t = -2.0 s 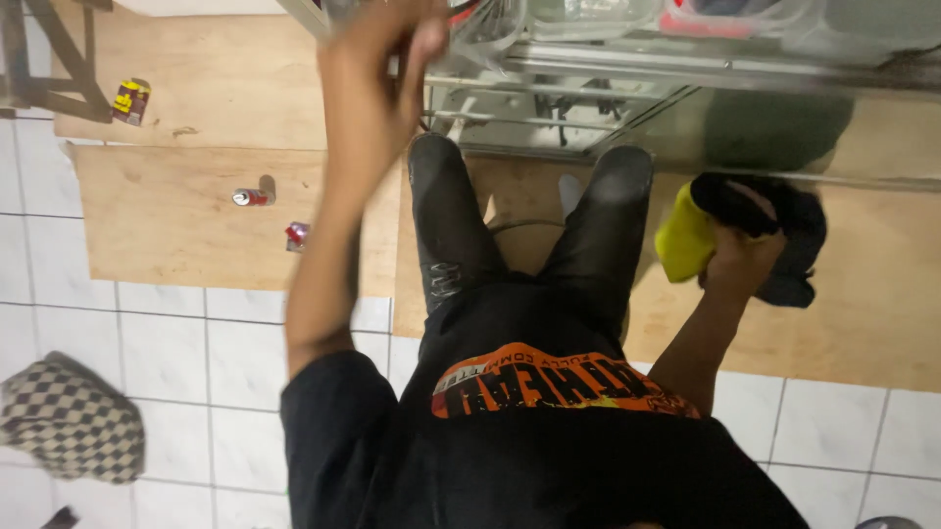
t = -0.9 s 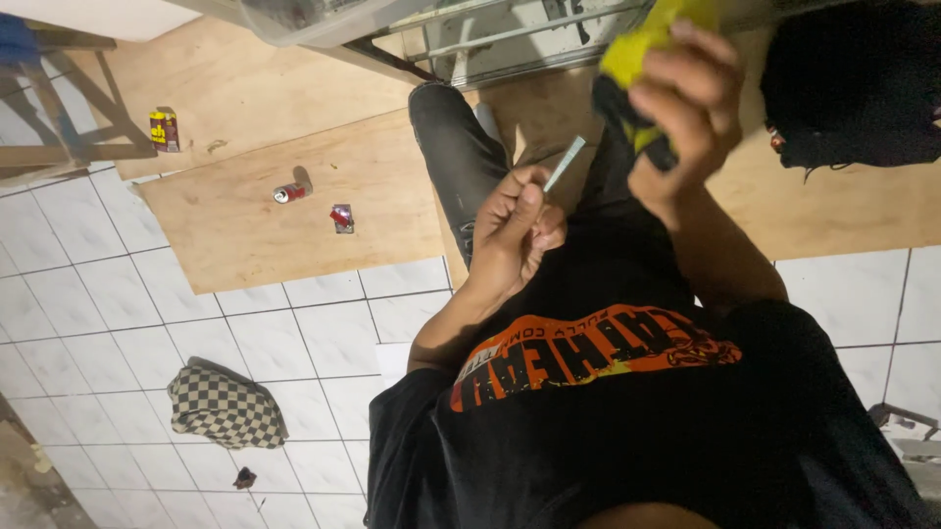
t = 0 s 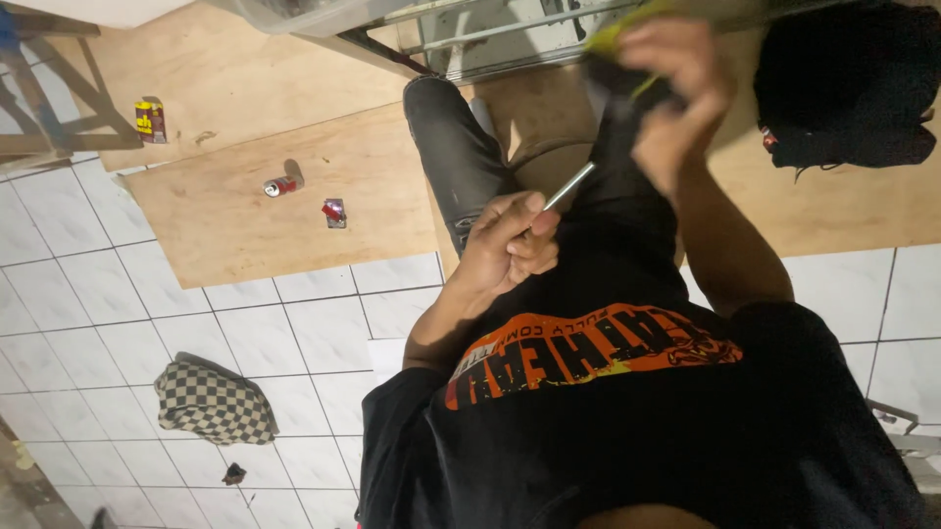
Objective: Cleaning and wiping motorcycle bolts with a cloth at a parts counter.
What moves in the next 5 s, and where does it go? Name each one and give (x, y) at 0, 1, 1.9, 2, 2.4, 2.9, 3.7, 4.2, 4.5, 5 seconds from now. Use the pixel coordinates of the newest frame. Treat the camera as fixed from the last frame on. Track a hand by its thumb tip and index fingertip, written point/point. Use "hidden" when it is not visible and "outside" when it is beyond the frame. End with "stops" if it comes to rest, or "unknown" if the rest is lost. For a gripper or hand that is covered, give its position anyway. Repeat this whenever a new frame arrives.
yellow and black cloth: (625, 62) (653, 121) (656, 66) (619, 115) (644, 91) (629, 98) (578, 226) (596, 198) (543, 248) (596, 119)
long silver bolt: (566, 188) (496, 152) (552, 205) (550, 192) (531, 195) (527, 197) (515, 175) (504, 180) (477, 166) (546, 215)
left hand: (527, 193)/(528, 227) (502, 172)/(521, 177) (540, 227)/(552, 248) (538, 220)/(553, 236) (520, 217)/(546, 232) (509, 212)/(530, 239) (503, 198)/(523, 217) (503, 187)/(524, 187) (482, 173)/(491, 167) (540, 231)/(548, 222)
right hand: (620, 96)/(622, 86) (643, 130)/(651, 103) (623, 103)/(631, 88) (579, 194)/(580, 192) (593, 124)/(623, 106) (614, 159)/(622, 110) (605, 248)/(581, 198) (614, 240)/(593, 179) (560, 251)/(542, 222) (575, 140)/(595, 119)

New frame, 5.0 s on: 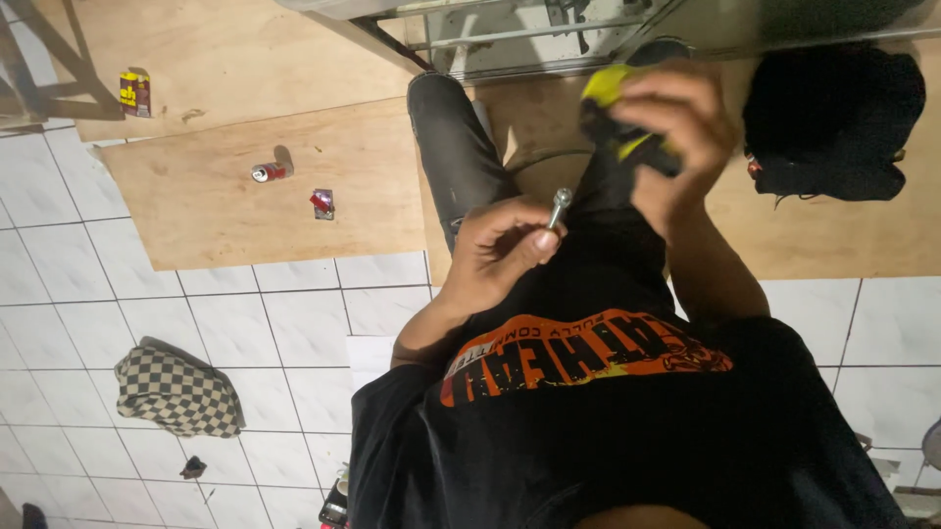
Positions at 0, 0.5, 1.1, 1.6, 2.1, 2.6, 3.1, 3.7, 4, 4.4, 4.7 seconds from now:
yellow and black cloth: (617, 121) (605, 159) (576, 205) (558, 199) (581, 174) (570, 169) (553, 190) (543, 200) (613, 174) (553, 240) (542, 191)
long silver bolt: (556, 215) (554, 193) (526, 171) (503, 153) (552, 167) (544, 166) (536, 165) (528, 163) (524, 163) (493, 157) (502, 158)
left hand: (548, 231)/(556, 222) (548, 211)/(561, 206) (536, 197)/(551, 186) (513, 173)/(523, 169) (529, 189)/(544, 183) (519, 188)/(543, 191) (519, 187)/(537, 187) (525, 184)/(525, 177) (521, 182)/(524, 173) (486, 174)/(508, 173) (512, 189)/(527, 187)
right hand: (593, 140)/(616, 120) (570, 181)/(608, 178) (582, 226)/(585, 181) (565, 225)/(569, 184) (560, 239)/(553, 233) (553, 220)/(557, 217) (548, 233)/(553, 195) (536, 207)/(539, 182) (638, 192)/(617, 151) (568, 252)/(546, 223) (546, 233)/(541, 199)

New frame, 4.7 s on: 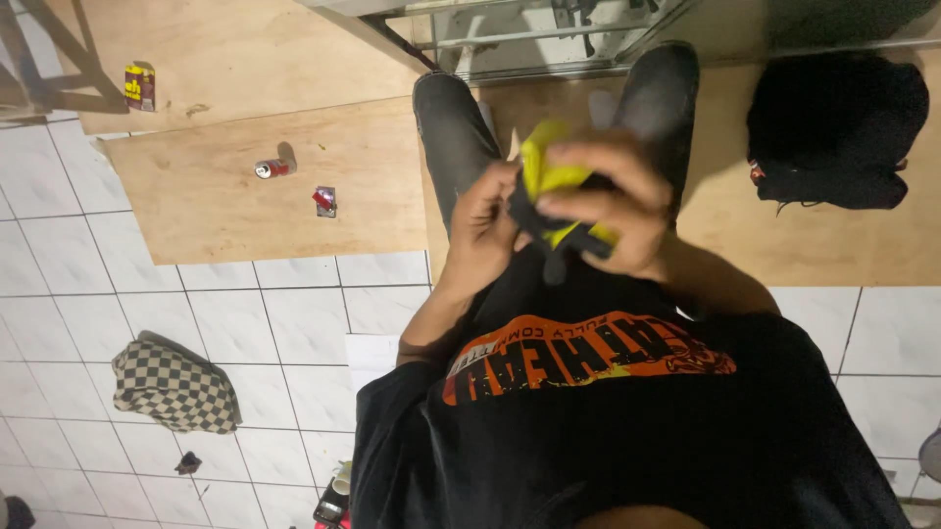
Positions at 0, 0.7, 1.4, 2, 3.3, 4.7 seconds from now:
yellow and black cloth: (553, 191) (571, 231) (597, 213) (593, 185) (647, 134) (568, 200)
long silver bolt: (512, 157) (530, 159) (525, 168) (580, 132) (563, 182) (551, 147)
left hand: (521, 189)/(536, 188) (518, 189)/(534, 185) (506, 190)/(528, 210) (535, 194)/(545, 200) (521, 196)/(516, 232) (540, 194)/(532, 187)
right hand: (555, 234)/(551, 199) (590, 250)/(570, 212) (641, 243)/(594, 207) (591, 217)/(585, 168) (658, 185)/(688, 115) (573, 222)/(562, 186)

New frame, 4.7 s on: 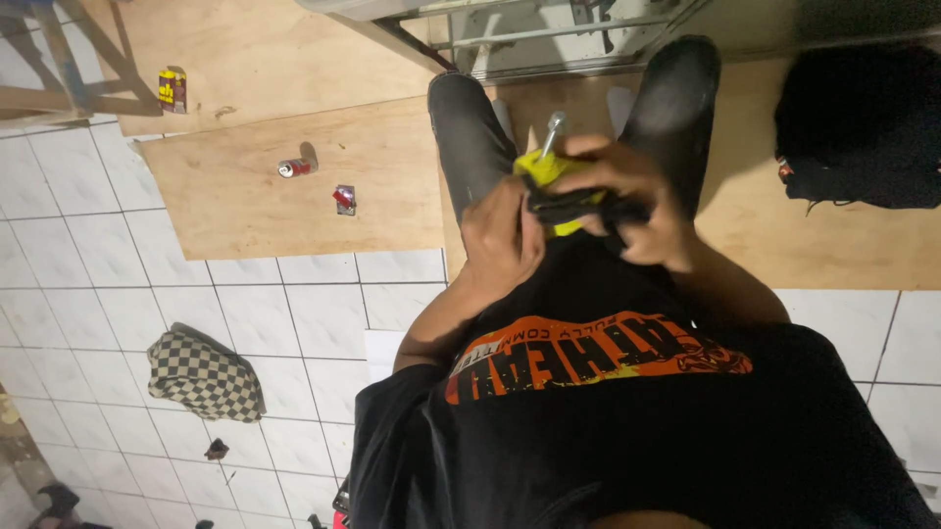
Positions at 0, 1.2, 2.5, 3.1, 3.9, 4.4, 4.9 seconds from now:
yellow and black cloth: (566, 195) (584, 145) (613, 144) (608, 166) (545, 204) (589, 125) (643, 119)
long silver bolt: (548, 143) (565, 138) (582, 176) (520, 144) (525, 148) (565, 166) (532, 135)
left hand: (538, 191)/(532, 184) (517, 199)/(529, 219) (538, 188)/(543, 217) (503, 182)/(516, 217) (499, 199)/(497, 238) (538, 198)/(539, 230) (524, 173)/(526, 191)
right hand: (572, 217)/(560, 181) (560, 222)/(561, 196) (583, 176)/(589, 135) (596, 199)/(598, 155) (593, 238)/(553, 191) (636, 141)/(617, 88) (648, 158)/(659, 124)

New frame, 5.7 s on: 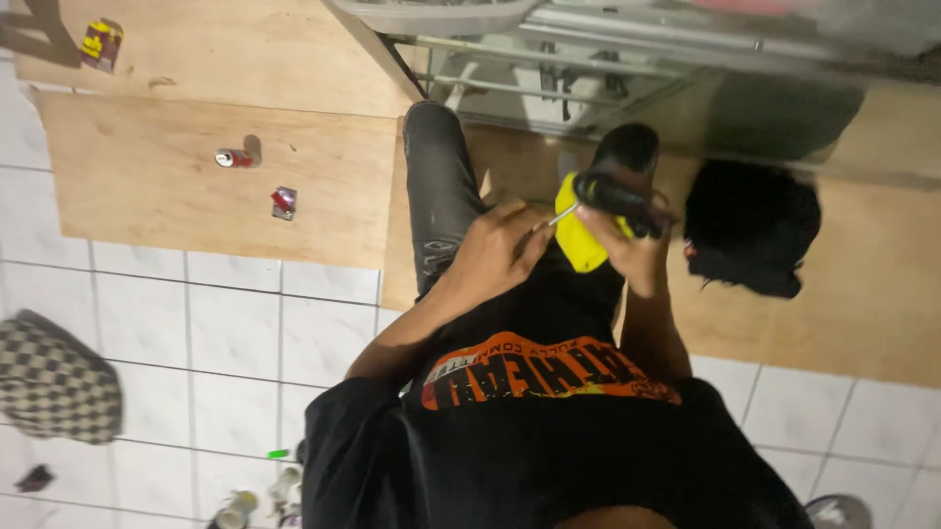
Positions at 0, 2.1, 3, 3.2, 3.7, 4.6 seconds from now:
yellow and black cloth: (595, 213) (645, 185) (637, 184) (638, 186) (649, 188) (659, 183)
right hand: (582, 210)/(596, 184) (647, 173)/(659, 170) (641, 173)/(672, 173) (640, 175)/(654, 170) (654, 175)/(672, 165) (661, 173)/(674, 164)

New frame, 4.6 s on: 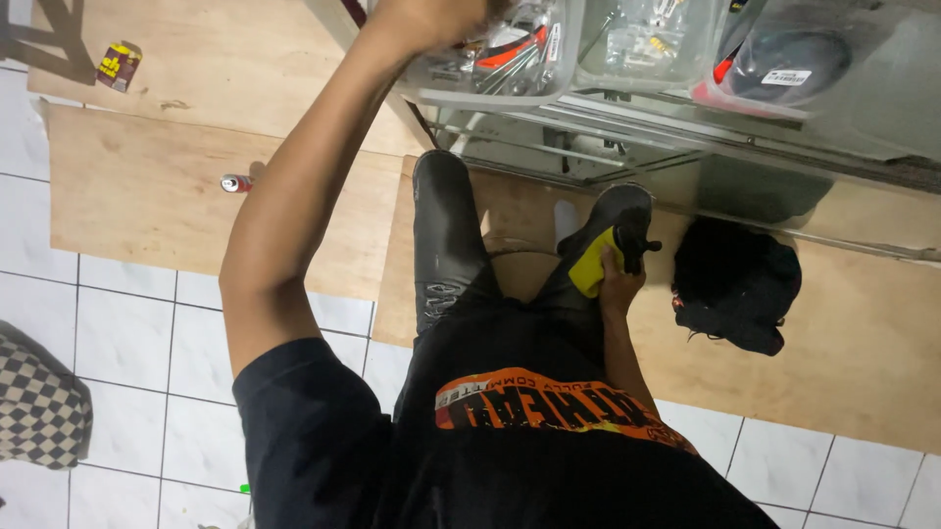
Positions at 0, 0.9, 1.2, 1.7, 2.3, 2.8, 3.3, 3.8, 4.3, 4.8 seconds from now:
yellow and black cloth: (606, 254) (647, 227) (575, 237) (582, 237) (572, 237) (575, 236) (628, 232) (606, 237) (600, 267) (596, 262)
small clear packet with barcode label: hidden (545, 178) (548, 198) (558, 204) (536, 211) (541, 212) (538, 240) (534, 234) (525, 223) (517, 223)
left hand: outside/(494, 13) (517, 178)/(539, 146) (524, 211)/(549, 185) (521, 224)/(547, 222) (515, 221)/(544, 217) (498, 212)/(555, 223) (518, 229)/(542, 224) (511, 223)/(539, 214) (503, 219)/(531, 206) (495, 217)/(525, 206)
right hand: (608, 246)/(619, 238) (648, 232)/(669, 219) (543, 281)/(551, 254) (555, 278)/(559, 250) (545, 275)/(550, 250) (545, 263)/(554, 235) (593, 262)/(598, 245) (568, 275)/(577, 253) (583, 291)/(580, 265) (587, 317)/(569, 278)

